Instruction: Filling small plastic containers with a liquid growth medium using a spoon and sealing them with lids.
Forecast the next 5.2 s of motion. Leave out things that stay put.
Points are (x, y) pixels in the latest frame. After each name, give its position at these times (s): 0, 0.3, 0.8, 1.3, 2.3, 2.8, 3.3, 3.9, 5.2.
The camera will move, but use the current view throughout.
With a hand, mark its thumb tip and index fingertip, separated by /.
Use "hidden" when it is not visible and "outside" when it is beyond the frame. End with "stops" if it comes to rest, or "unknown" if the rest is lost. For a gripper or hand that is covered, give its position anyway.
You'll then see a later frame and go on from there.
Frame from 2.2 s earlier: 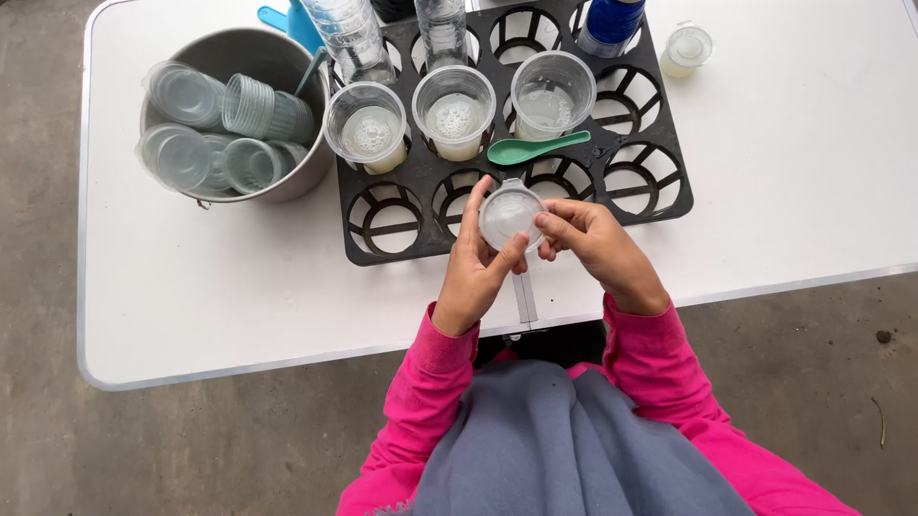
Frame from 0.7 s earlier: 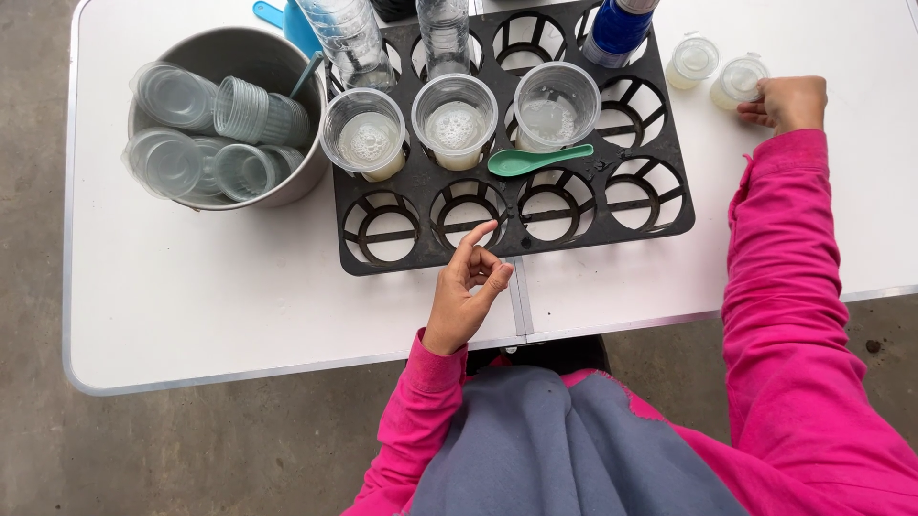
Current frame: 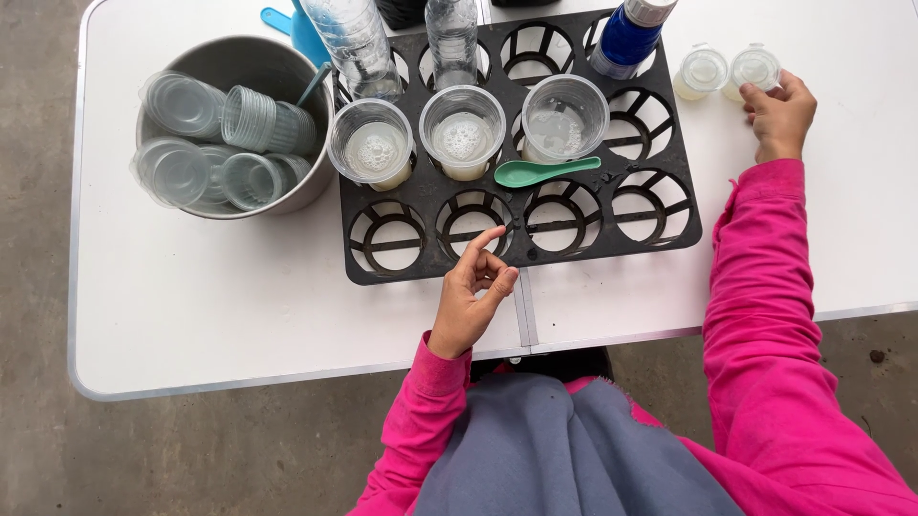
stack of clear hinged-lid containers: (267, 122) (267, 122) (267, 122) (267, 122) (267, 122) (267, 122) (241, 124) (271, 112) (281, 108)
left hand: (515, 271)/(504, 231) (512, 269)/(502, 230) (490, 260)/(477, 218) (350, 212)/(338, 179) (270, 177)/(265, 171) (273, 175)/(266, 171) (233, 190)/(161, 191) (254, 190)/(175, 197) (260, 187)/(179, 193)
right hand: (742, 84)/(759, 68) (746, 75)/(752, 65) (787, 104)/(793, 92) (728, 132)/(712, 121) (557, 239)/(538, 230) (462, 224)/(445, 218) (241, 91)/(235, 99) (283, 68)/(278, 69) (307, 57)/(290, 53)

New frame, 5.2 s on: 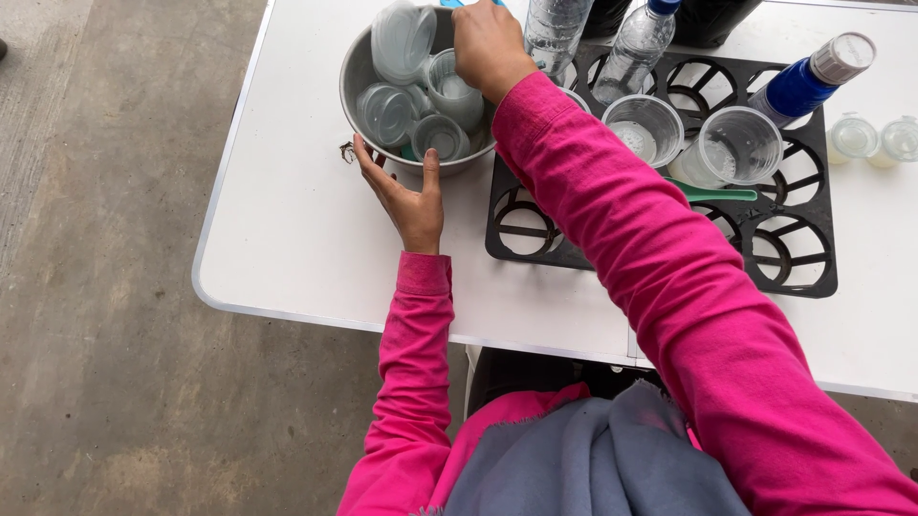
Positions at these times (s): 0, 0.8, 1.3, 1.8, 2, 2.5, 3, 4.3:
small clear container with open hinged lid: hidden (461, 50) (582, 113) (672, 249) (688, 256) (679, 273) (661, 253) (651, 250)
green plastic spoon: (706, 193) (706, 193) (706, 193) (706, 193) (706, 193) (706, 193) (706, 193) (769, 207)
left hand: (429, 150)/(355, 137) (429, 150)/(356, 139) (447, 148)/(365, 148) (665, 271)/(652, 201) (675, 263)/(678, 221) (665, 281)/(681, 246) (649, 264)/(655, 224) (672, 285)/(650, 224)
right hand: (482, 46)/(466, 39) (496, 37)/(485, 30) (599, 97)/(594, 89) (696, 233)/(693, 217) (715, 234)/(707, 219) (735, 200)/(719, 193) (821, 202)/(808, 195) (834, 202)/(814, 195)

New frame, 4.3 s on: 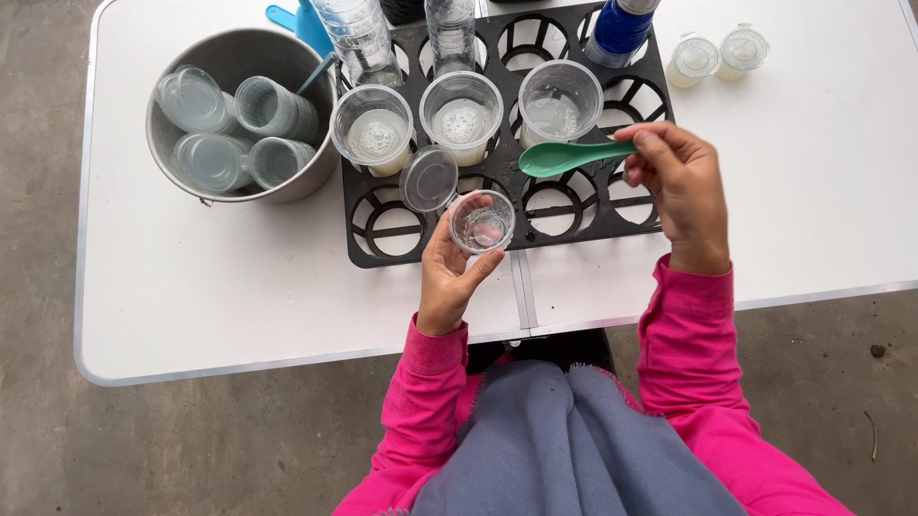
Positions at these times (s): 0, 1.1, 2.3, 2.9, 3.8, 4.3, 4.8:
small clear container with open hinged lid: (482, 222) (477, 215) (435, 211) (453, 203) (467, 211) (456, 212) (446, 211)
green plastic spoon: (569, 155) (566, 104) (477, 109) (497, 151) (486, 170) (487, 99) (474, 121)
left hand: (507, 252)/(476, 196) (499, 239)/(469, 194) (462, 232)/(426, 192) (478, 227)/(443, 181) (495, 235)/(453, 186) (480, 237)/(446, 192) (470, 236)/(435, 191)
right hand: (637, 133)/(620, 130) (602, 74)/(589, 81) (526, 71)/(514, 79) (552, 99)/(543, 114) (551, 137)/(541, 147) (549, 67)/(534, 72) (505, 89)/(491, 101)

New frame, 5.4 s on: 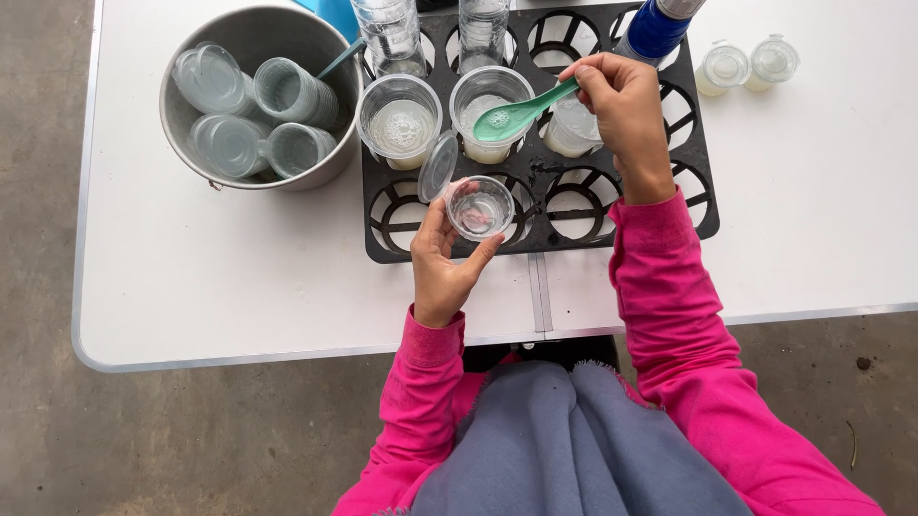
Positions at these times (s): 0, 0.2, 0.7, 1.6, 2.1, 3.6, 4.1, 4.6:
green plastic spoon: (522, 112) (533, 134) (539, 177) (507, 96) (509, 109) (545, 170) (514, 91) (507, 111)
left hand: (503, 235)/(469, 186) (510, 231)/(478, 181) (519, 234)/(488, 182) (500, 241)/(465, 191) (491, 243)/(454, 193) (515, 244)/(484, 191) (500, 243)/(468, 189) (491, 240)/(460, 190)
right hand: (578, 66)/(560, 81) (593, 83)/(576, 100) (609, 133)/(589, 145) (558, 61)/(544, 66) (553, 61)/(539, 77) (624, 133)/(608, 143) (566, 63)/(552, 63) (554, 68)/(538, 83)

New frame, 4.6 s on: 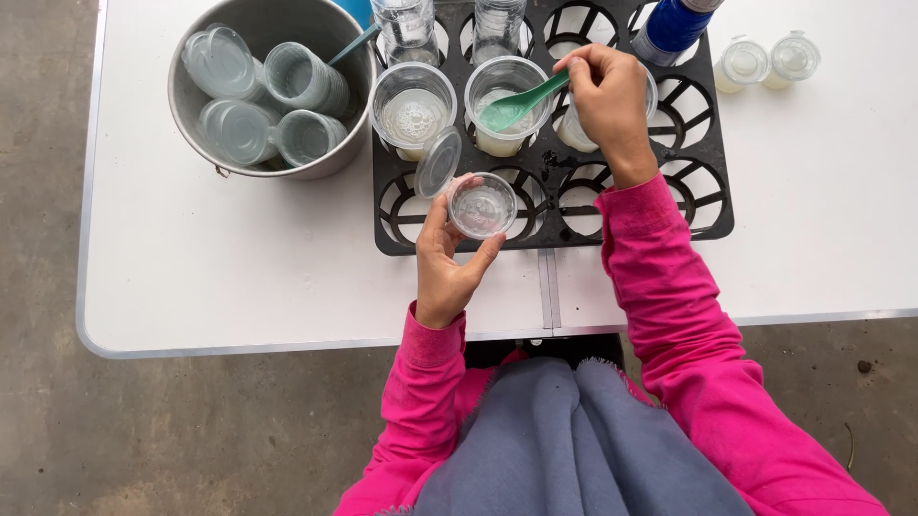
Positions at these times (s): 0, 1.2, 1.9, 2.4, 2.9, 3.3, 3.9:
small clear container with open hinged lid: (482, 206) (506, 210) (506, 209) (504, 209) (487, 205) (489, 204) (512, 205)
green plastic spoon: (522, 102) (554, 173) (555, 165) (571, 83) (518, 107) (529, 92) (561, 147)
left hand: (504, 233)/(474, 181) (528, 239)/(499, 180) (527, 237)/(499, 180) (524, 240)/(495, 182) (507, 233)/(476, 178) (509, 232)/(478, 178) (528, 232)/(502, 175)
right hand: (572, 58)/(554, 74) (621, 119)/(600, 134) (637, 123)/(613, 133) (654, 55)/(634, 56) (546, 68)/(531, 83) (584, 47)/(565, 57) (624, 88)/(603, 109)

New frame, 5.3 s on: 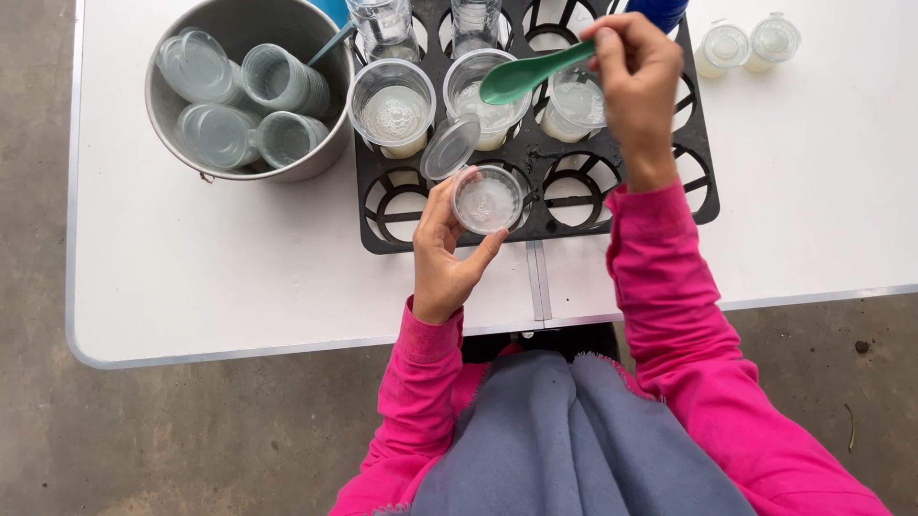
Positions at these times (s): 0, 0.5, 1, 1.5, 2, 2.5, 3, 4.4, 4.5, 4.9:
small clear container with open hinged lid: (486, 201) (474, 201) (479, 200) (500, 199) (502, 201) (489, 198) (464, 200) (509, 206) (509, 207) (498, 203)
green plastic spoon: (532, 70) (501, 100) (521, 87) (549, 146) (548, 157) (561, 77) (497, 101) (555, 160) (552, 164) (569, 130)
left hand: (504, 229)/(475, 173) (493, 228)/(461, 173) (498, 228)/(469, 173) (517, 227)/(489, 170) (518, 229)/(492, 172) (507, 228)/(475, 169) (484, 227)/(451, 174) (524, 234)/(498, 176) (524, 234)/(498, 176) (513, 233)/(485, 176)
right hand: (601, 31)/(583, 35) (532, 53)/(518, 69) (573, 37)/(555, 51) (606, 77)/(586, 97) (623, 108)/(604, 121) (651, 28)/(626, 35) (521, 58)/(508, 73) (623, 108)/(601, 122) (622, 115)/(603, 126) (666, 81)/(640, 93)

